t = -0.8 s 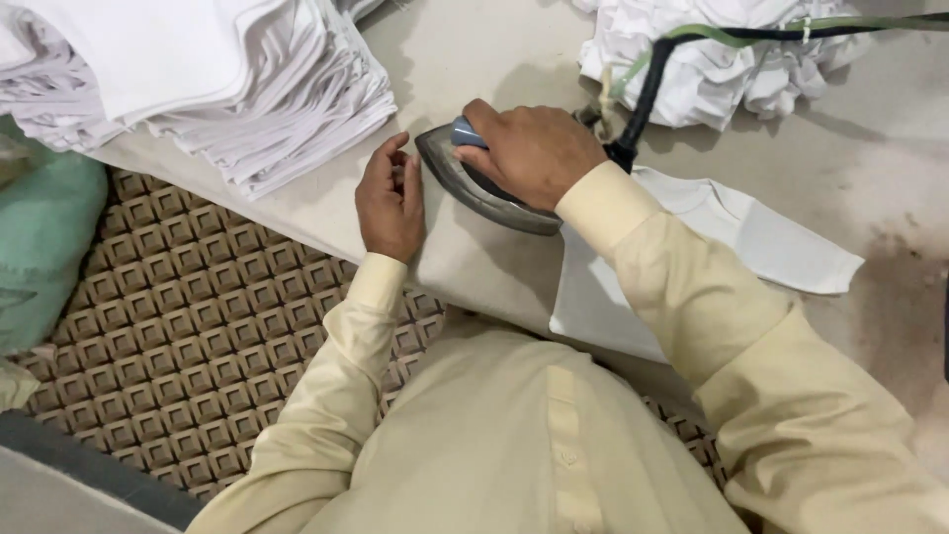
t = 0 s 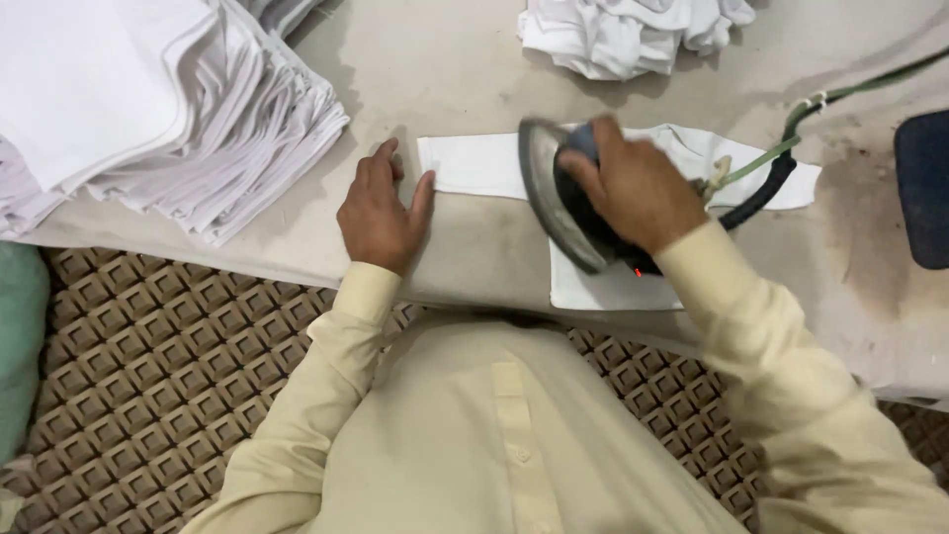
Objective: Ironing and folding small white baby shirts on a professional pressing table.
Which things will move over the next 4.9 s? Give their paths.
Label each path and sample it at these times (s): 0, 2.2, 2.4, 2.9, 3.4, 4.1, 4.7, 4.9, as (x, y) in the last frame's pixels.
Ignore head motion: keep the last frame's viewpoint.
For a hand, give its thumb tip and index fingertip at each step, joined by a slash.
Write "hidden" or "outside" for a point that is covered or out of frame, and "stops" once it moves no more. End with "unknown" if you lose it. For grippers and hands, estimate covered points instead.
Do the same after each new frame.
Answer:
steam iron: (586, 205) hidden hidden (930, 201) stops
white baby shirt: (630, 237) outside outside (33, 12) stops
white baby shirt: hidden hidden hidden outside outside (571, 112) (480, 187) (473, 201)
left hand: (428, 173)/(391, 142) outside outside (253, 207)/(237, 202) (442, 248)/(447, 234) (559, 178)/(559, 169) (429, 281)/(426, 271) (397, 274)/(393, 255)
right hand: (567, 159)/(589, 139) outside outside (529, 197)/(520, 160) outside (597, 292)/(590, 230) (516, 253)/(525, 228) (544, 255)/(537, 240)

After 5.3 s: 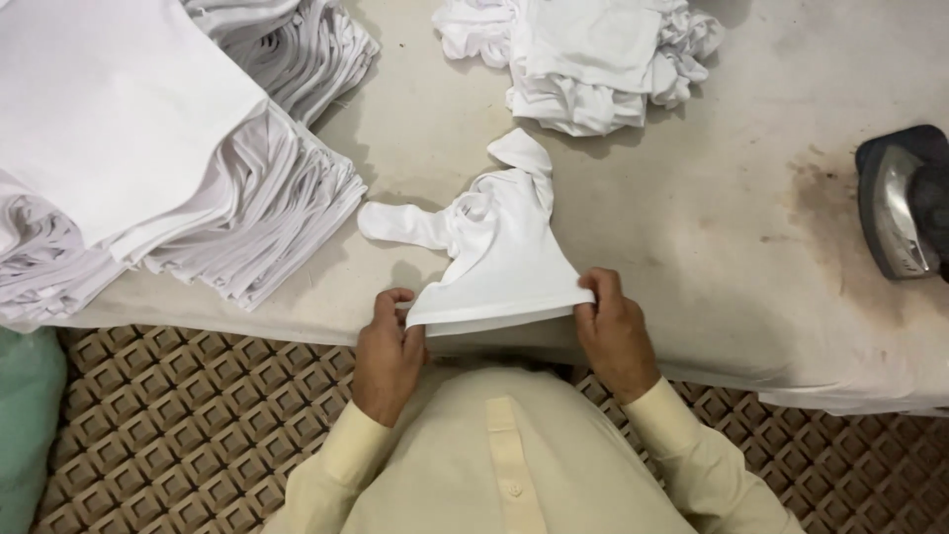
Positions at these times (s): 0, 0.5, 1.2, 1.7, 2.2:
white baby shirt: (501, 249) (606, 295) (646, 218) (616, 239) (612, 233)
left hand: (416, 315)/(407, 293) (484, 269)/(502, 276) (567, 305)/(570, 281) (480, 155)/(468, 152) (445, 185)/(438, 199)
right hand: (586, 294)/(588, 279) (718, 301)/(722, 335) (711, 304)/(692, 284) (679, 150)/(671, 126) (595, 201)/(589, 189)

